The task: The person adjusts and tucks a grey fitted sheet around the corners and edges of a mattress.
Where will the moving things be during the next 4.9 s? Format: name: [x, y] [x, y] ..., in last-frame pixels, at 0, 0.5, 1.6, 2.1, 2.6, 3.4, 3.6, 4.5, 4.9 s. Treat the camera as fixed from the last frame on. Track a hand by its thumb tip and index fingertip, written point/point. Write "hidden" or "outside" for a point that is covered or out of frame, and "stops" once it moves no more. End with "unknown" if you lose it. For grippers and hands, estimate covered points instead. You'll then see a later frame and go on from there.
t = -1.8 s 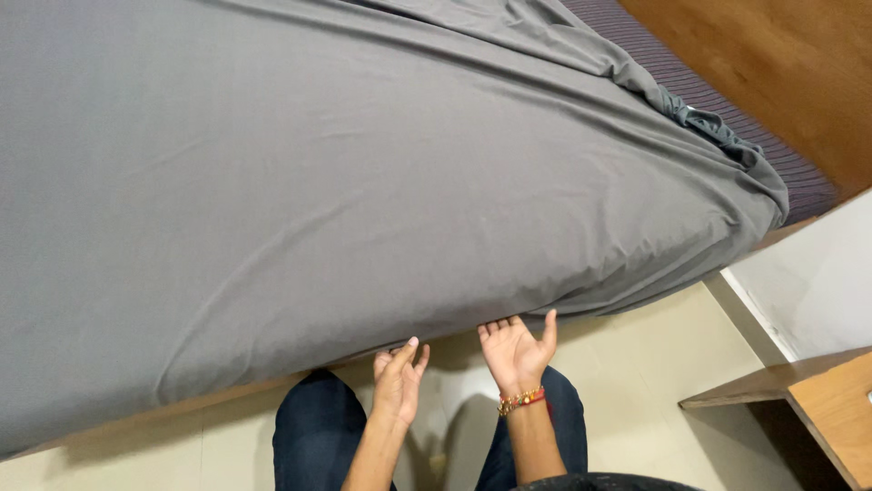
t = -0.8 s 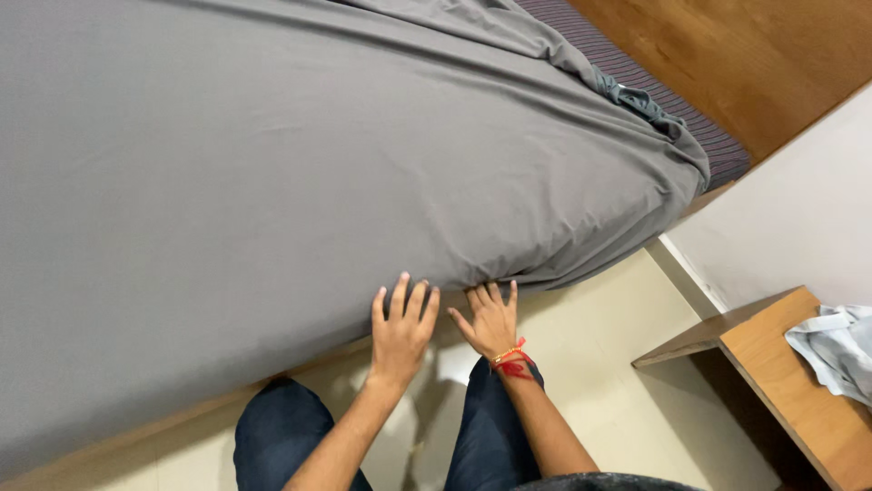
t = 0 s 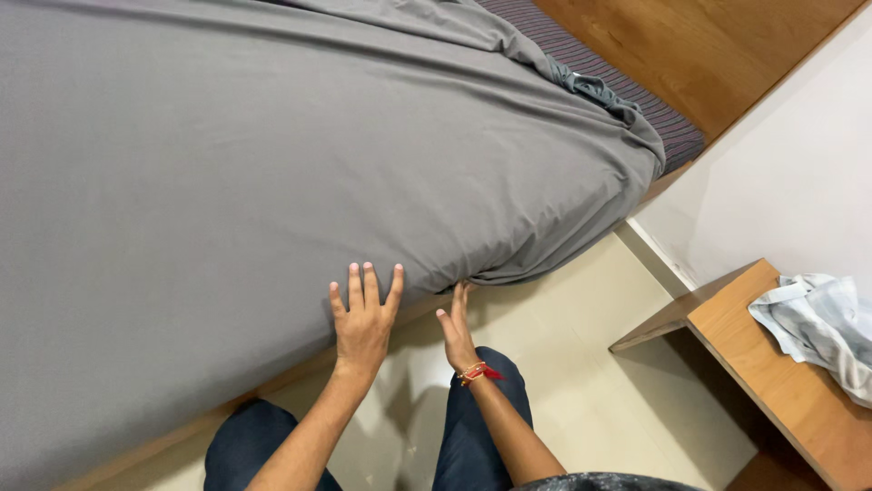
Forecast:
grey fitted sheet: [272, 177] [279, 176] [344, 154] [393, 133] [427, 105] [450, 117] [478, 111] [513, 89] [530, 95]
left hand: [377, 302]/[396, 267] [383, 301]/[397, 270] [452, 300]/[448, 239] [528, 239]/[517, 189] [520, 200]/[511, 183] [518, 197]/[510, 185] [517, 195]/[505, 184] [606, 134]/[604, 133] [620, 121]/[627, 97]
right hand: [441, 310]/[462, 281] [458, 303]/[469, 277] [523, 270]/[536, 244] [529, 271]/[545, 245] [556, 249]/[564, 229] [637, 221]/[637, 217] [646, 202]/[623, 196] [678, 173]/[677, 170] [712, 165]/[712, 167]

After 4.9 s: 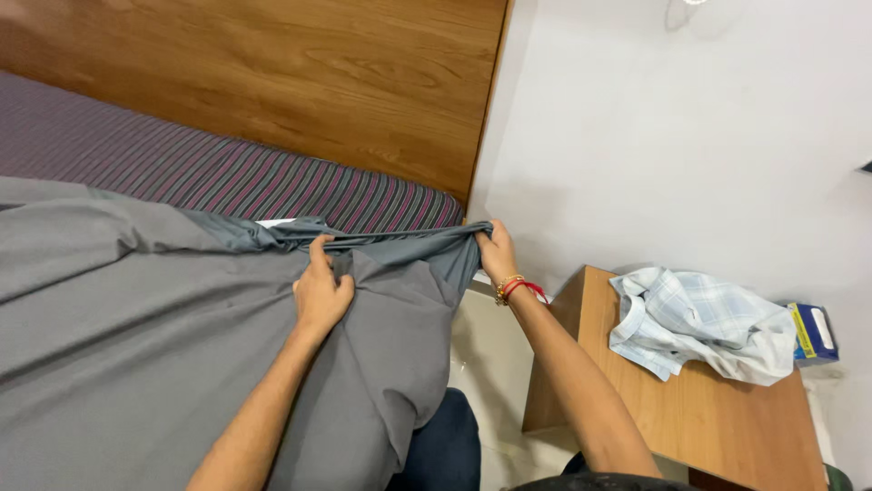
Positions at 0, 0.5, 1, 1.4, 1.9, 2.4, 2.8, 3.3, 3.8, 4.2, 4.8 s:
grey fitted sheet: [198, 327] [231, 299] [226, 326] [217, 326] [218, 326] [208, 321] [233, 315] [263, 302] [263, 295] [267, 283] [277, 280]
left hand: [344, 278]/[331, 241] [359, 257]/[350, 243] [434, 250]/[389, 205] [387, 180]/[386, 168] [379, 161]/[374, 148] [423, 215]/[396, 156] [409, 187]/[410, 187] [413, 171]/[411, 165] [417, 182]/[410, 173] [413, 177]/[412, 166] [430, 182]/[421, 173]
right hand: [477, 229]/[478, 229] [472, 198]/[478, 185] [461, 216]/[452, 208] [450, 262]/[445, 263] [438, 360]/[426, 336] [469, 215]/[469, 214] [469, 214]/[475, 209] [464, 224]/[462, 208] [462, 202]/[455, 220] [441, 221]/[445, 221] [450, 192]/[439, 207]

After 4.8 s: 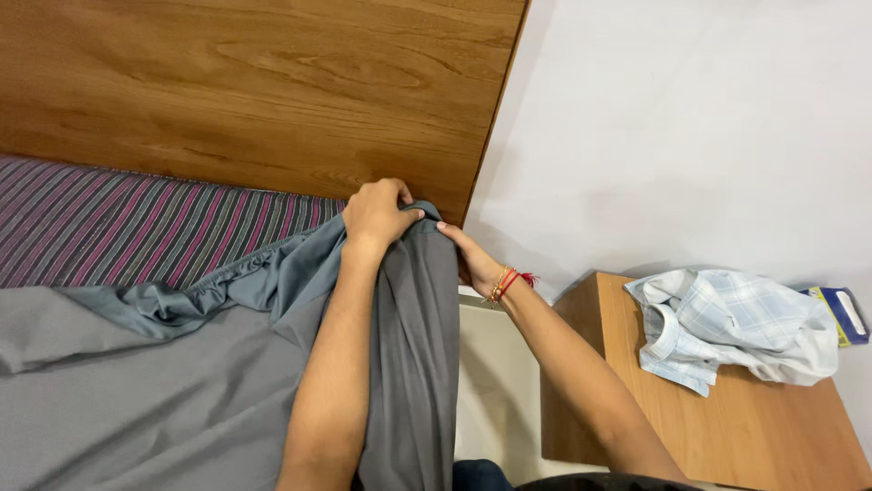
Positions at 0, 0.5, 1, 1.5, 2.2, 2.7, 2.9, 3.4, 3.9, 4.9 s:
grey fitted sheet: [232, 382] [233, 374] [219, 379] [230, 383] [215, 392] [118, 490] outside [108, 446] outside outside
left hand: [418, 215]/[404, 203] [371, 201]/[362, 195] [363, 205]/[350, 207] [368, 206]/[353, 209] [365, 208]/[340, 215] [315, 335]/[255, 318] [245, 312]/[237, 313] [198, 241]/[191, 243] [256, 368]/[206, 323] outside
right hand: [444, 224]/[428, 237] [451, 228]/[422, 243] [442, 239]/[462, 232] [430, 235]/[437, 228] [424, 236]/[431, 223] [438, 224]/[434, 222] [442, 221]/[439, 221] [450, 223]/[449, 227] [446, 216]/[445, 215] [267, 357]/[266, 285]

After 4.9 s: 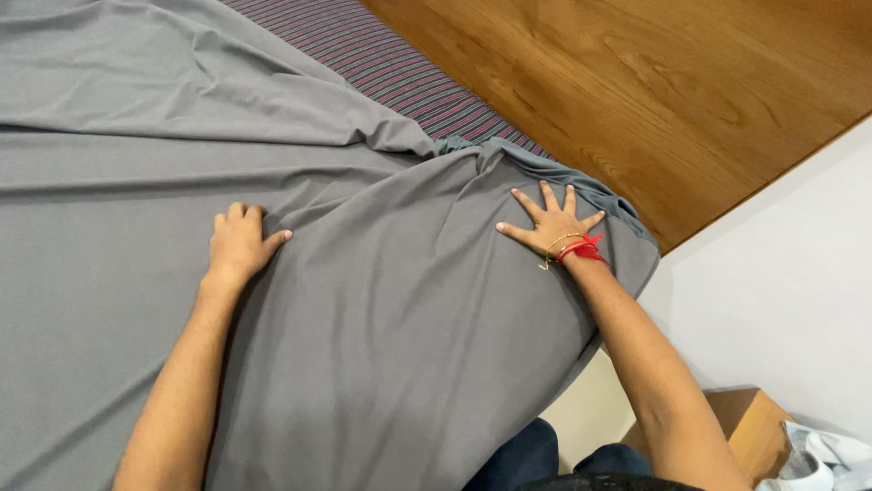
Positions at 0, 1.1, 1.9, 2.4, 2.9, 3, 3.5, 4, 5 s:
grey fitted sheet: [279, 239] [318, 292] [312, 327] [320, 327] [328, 306] [327, 311] [325, 302] [341, 283] [365, 261]
left hand: [284, 230]/[262, 214] outside/[453, 457] [484, 486]/[523, 443] [486, 474]/[499, 444] [518, 443]/[557, 405] [516, 438]/[562, 394] [512, 439]/[560, 396] [554, 415]/[576, 349] [571, 367]/[563, 306]
right hand: [496, 231]/[516, 194] [528, 192]/[539, 180] [579, 429]/[533, 403] [593, 367]/[533, 358] [607, 413]/[554, 384] [618, 415]/[554, 380] [602, 374]/[559, 354] [650, 354]/[593, 330] [673, 278]/[613, 279]

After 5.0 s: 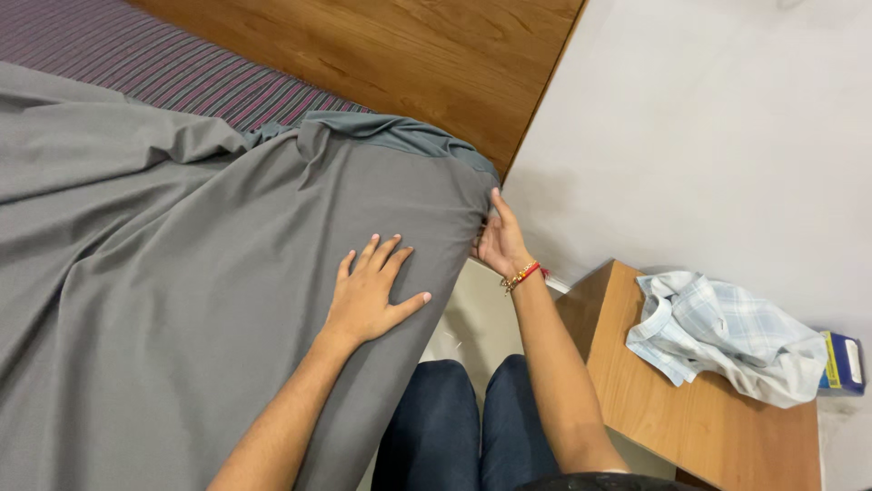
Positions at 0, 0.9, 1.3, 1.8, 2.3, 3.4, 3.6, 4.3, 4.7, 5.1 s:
grey fitted sheet: [204, 280] [237, 260] [216, 265] [175, 274] [54, 413] outside outside outside outside outside
left hand: [426, 300]/[407, 249] [426, 292]/[407, 244] [425, 294]/[408, 246] [426, 291]/[412, 246] [228, 408]/[182, 379] outside outside outside outside outside
right hand: [496, 189]/[461, 207] [498, 176]/[481, 183] [472, 201]/[496, 186] [460, 177]/[457, 161] [443, 190]/[454, 161] [362, 265]/[361, 232] [348, 263]/[360, 230] [227, 278]/[225, 230] [229, 273]/[229, 226] [227, 267]/[226, 222]

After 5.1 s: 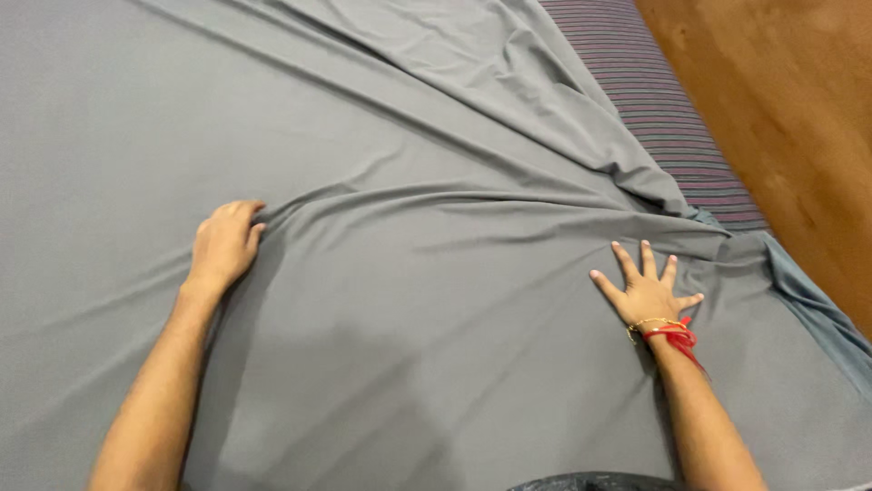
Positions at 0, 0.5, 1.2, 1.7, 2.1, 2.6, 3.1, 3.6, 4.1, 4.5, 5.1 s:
grey fitted sheet: [381, 259] [328, 259] [300, 225] [299, 240] [346, 248] [381, 241] [465, 242] [502, 236] [564, 258] [546, 248] [541, 247]
left hand: [261, 225]/[259, 205] [178, 243]/[173, 243] [215, 240]/[195, 226] [214, 230]/[191, 207] [205, 199]/[186, 176] [386, 296]/[385, 249] [387, 272]/[381, 232] [573, 367]/[578, 315] [591, 359]/[597, 308] stops
right hand: [591, 276]/[615, 246] [460, 281]/[468, 235] [321, 186]/[339, 160] [327, 213]/[339, 172] [436, 318]/[451, 262] [478, 261]/[500, 221] [689, 422]/[715, 384] outside/[868, 473] [794, 429]/[831, 413] outside [807, 472]/[810, 478]

